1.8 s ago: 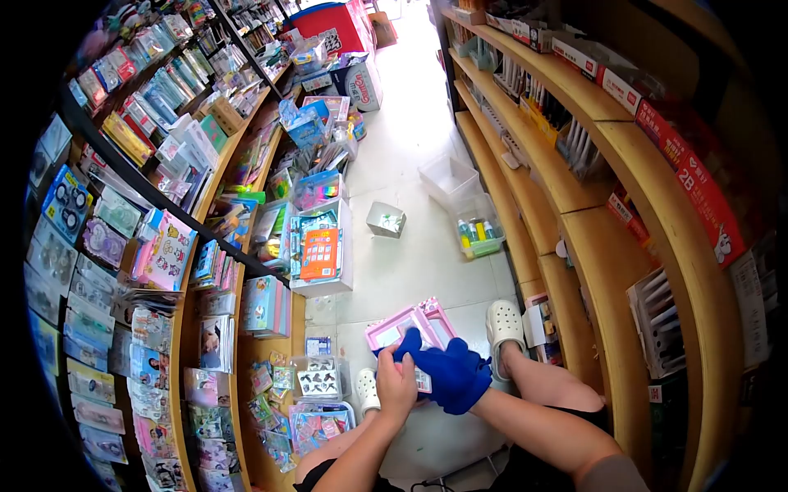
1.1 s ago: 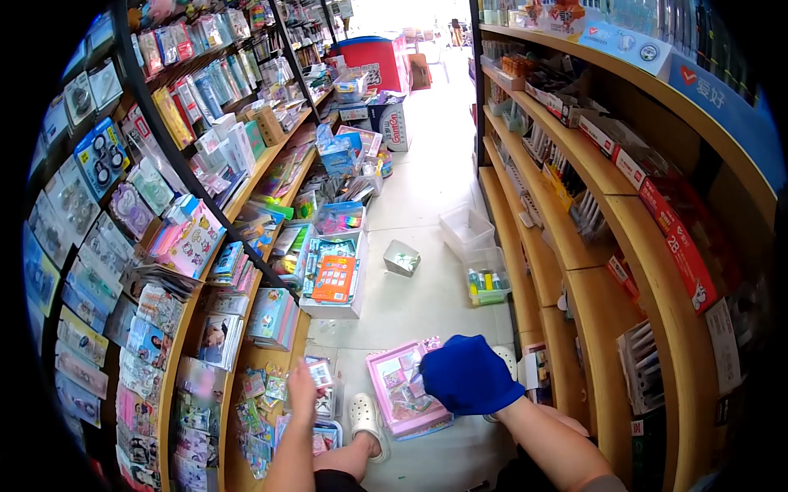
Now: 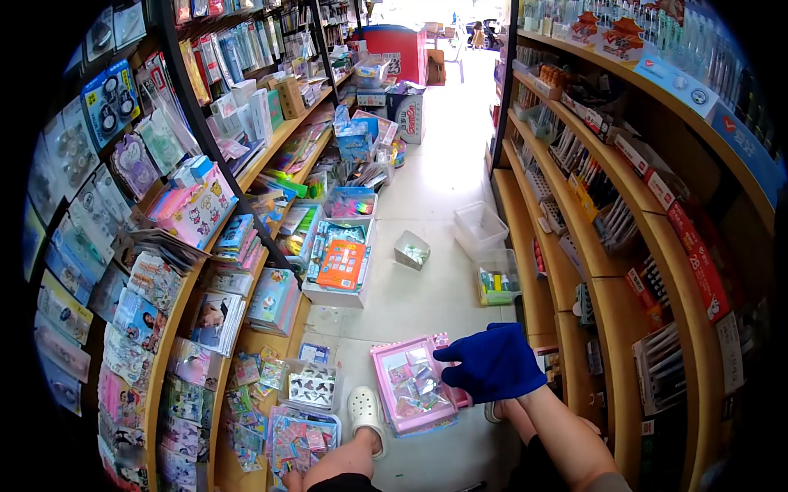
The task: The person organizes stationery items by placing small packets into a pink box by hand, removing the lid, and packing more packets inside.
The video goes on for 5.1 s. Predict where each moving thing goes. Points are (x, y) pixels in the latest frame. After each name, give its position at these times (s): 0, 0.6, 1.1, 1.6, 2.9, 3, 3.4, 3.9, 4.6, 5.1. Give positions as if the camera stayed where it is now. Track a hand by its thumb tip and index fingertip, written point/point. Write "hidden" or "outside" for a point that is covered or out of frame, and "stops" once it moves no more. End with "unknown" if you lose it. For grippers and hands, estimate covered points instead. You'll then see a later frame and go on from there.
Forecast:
blue cleaning cloth: (491, 363) (525, 344) (517, 341) (493, 364) (478, 407) (480, 405) (483, 412) (470, 403) (458, 415) (448, 422)
small shiny green card packet: hidden hidden (411, 397) (410, 372) (433, 374) (426, 371) (467, 398) (426, 397) (437, 401) (422, 401)
left hand: (288, 464)/(290, 466) (357, 371)/(353, 371) (420, 410)/(402, 394) (417, 378)/(411, 378) (439, 374)/(430, 353) (431, 369)/(426, 354) (463, 387)/(468, 382) (424, 386)/(429, 382) (416, 384)/(423, 392) (399, 382)/(394, 381)
right hand: (460, 372)/(455, 357) (505, 335)/(506, 334) (491, 344)/(491, 340) (470, 365)/(471, 359) (456, 378)/(439, 376) (460, 375)/(444, 376) (476, 377)/(464, 377) (458, 377)/(456, 366) (440, 390)/(425, 377) (413, 417)/(405, 386)

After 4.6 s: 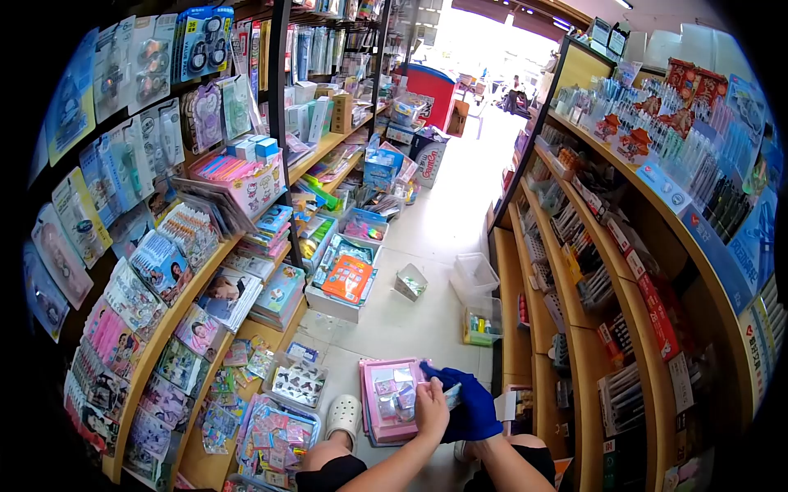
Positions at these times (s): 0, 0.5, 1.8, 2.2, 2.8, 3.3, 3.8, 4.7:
blue cleaning cloth: (470, 405) (461, 411) (473, 408) (478, 403) (468, 409) (473, 407) (492, 394) (491, 386)
small shiny green card packet: (451, 395) (435, 395) (452, 397) (387, 366) (249, 452) hidden hidden hidden
left hand: (435, 379)/(434, 390) (416, 379)/(405, 380) (460, 392)/(452, 393) (386, 367)/(376, 358) (246, 447)/(240, 445) (258, 445)/(259, 449) (365, 392)/(360, 388) (420, 403)/(409, 392)
right hand: (461, 381)/(445, 372) (433, 405)/(429, 378) (448, 395)/(454, 390) (479, 371)/(472, 379) (474, 373)/(463, 381) (469, 385)/(465, 382) (501, 369)/(490, 368) (487, 371)/(482, 366)

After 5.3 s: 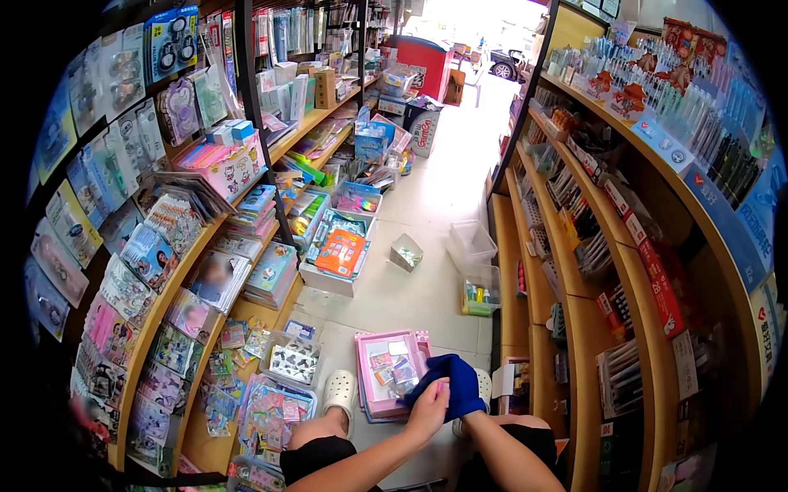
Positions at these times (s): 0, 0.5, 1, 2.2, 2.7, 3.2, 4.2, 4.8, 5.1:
blue cleaning cloth: (454, 384) (457, 382) (468, 382) (457, 381) (456, 377) (478, 372) (499, 357) stops
small pink card packet: (440, 387) (434, 374) (445, 372) (269, 377) (271, 428) hidden hidden hidden hidden
left hand: (448, 385)/(451, 382) (435, 360)/(423, 348) (440, 358)/(431, 366) (265, 377)/(262, 380) (274, 438)/(263, 432) (281, 370)/(276, 369) (412, 390)/(415, 365) (413, 394)/(409, 375) (420, 402)/(413, 378)
right hand: (437, 374)/(442, 362) (436, 364)/(424, 359) (444, 367)/(443, 356) (465, 346)/(444, 350) (463, 345)/(443, 352) (502, 341)/(472, 341) (527, 337)/(499, 336) (532, 336)/(496, 332) (527, 341)/(495, 338)

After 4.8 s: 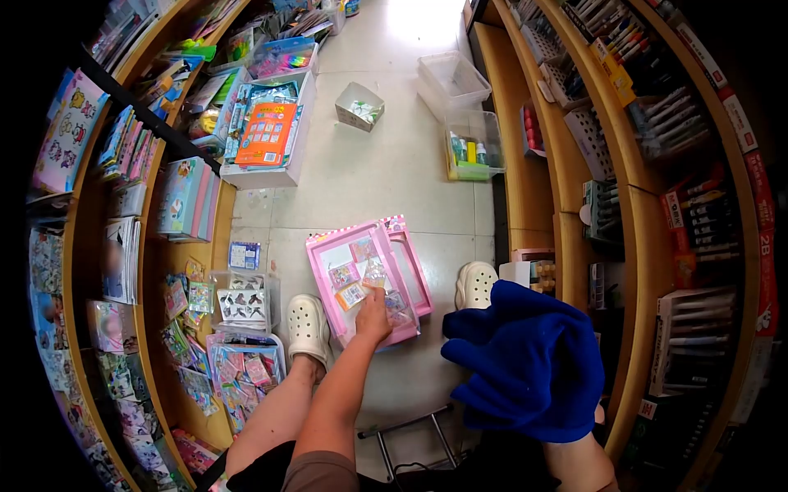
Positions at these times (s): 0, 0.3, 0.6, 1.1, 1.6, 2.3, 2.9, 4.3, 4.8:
blue cleaning cloth: (527, 362) (524, 363) (521, 363) (517, 364) (510, 365) (503, 369) (491, 344) (356, 349) (331, 382)
bunch of small colorful card packets: (392, 303) (395, 308) (395, 309) (388, 307) (387, 305) (382, 297) (398, 358) (289, 375) (211, 398)
left hand: (394, 320)/(383, 294) (404, 329)/(389, 297) (401, 330)/(391, 299) (396, 317)/(393, 302) (398, 321)/(395, 306) (385, 310)/(375, 298) (415, 379)/(415, 343) (287, 420)/(281, 388) (191, 401)/(189, 374)
right hand: (601, 317)/(526, 301) (588, 324)/(522, 307) (582, 318)/(516, 302) (575, 318)/(515, 307) (560, 319)/(503, 312) (538, 315)/(492, 314) (449, 332)/(461, 321) (309, 326)/(302, 304) (304, 337)/(304, 343)

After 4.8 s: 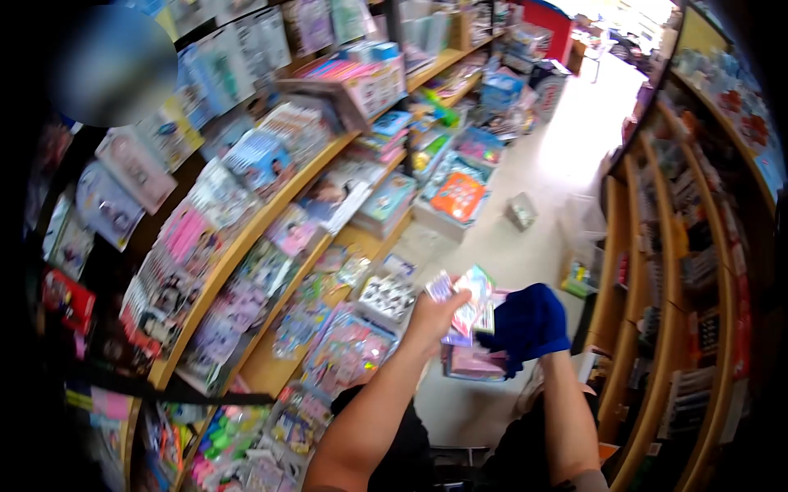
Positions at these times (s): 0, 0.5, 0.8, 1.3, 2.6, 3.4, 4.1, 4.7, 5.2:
blue cleaning cloth: (527, 325) (542, 334) (542, 336) (540, 334) (572, 333) (559, 337) (580, 331) stops
bunch of small colorful card packets: (463, 303) (334, 365) (335, 381) (361, 320) (532, 319) (527, 314) (528, 321) (530, 324) (532, 337)
left hand: (465, 293)/(462, 283) (331, 349)/(331, 350) (328, 366)/(331, 369) (356, 300)/(365, 305) (547, 312)/(542, 300) (541, 303)/(538, 304) (542, 301)/(538, 313) (549, 312)/(541, 319) (550, 332)/(545, 330)
right hand: (533, 294)/(526, 299) (564, 296)/(547, 297) (560, 300)/(543, 301) (548, 294)/(527, 314) (553, 309)/(559, 297) (544, 311)/(552, 296) (583, 301)/(576, 298) (546, 325)/(554, 297) (561, 310)/(566, 301)

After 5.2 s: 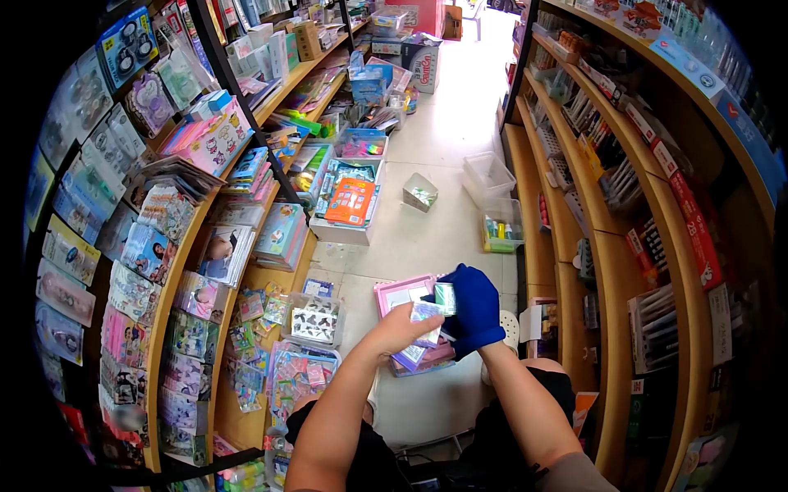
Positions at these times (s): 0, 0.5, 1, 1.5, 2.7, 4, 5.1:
blue cleaning cloth: (473, 310) (467, 317) (447, 312) (473, 312) (481, 316) stops
bunch of small colorful card packets: (424, 328) (425, 330) (413, 311) (420, 296) (433, 305) (384, 277) (431, 301)
small purple and white card packet: hidden hidden hidden (455, 295) (456, 316) (456, 288) (465, 300)
left hand: (439, 319)/(438, 317) (441, 311)/(441, 320) (406, 283)/(419, 297) (417, 287)/(425, 291) (436, 301)/(440, 295) (389, 277)/(385, 268) (439, 295)/(430, 268)
right hand: (448, 291)/(452, 279) (441, 299)/(437, 292) (434, 302)/(437, 287) (464, 285)/(461, 277) (460, 287)/(461, 288) (450, 304)/(463, 285) (461, 296)/(477, 287)

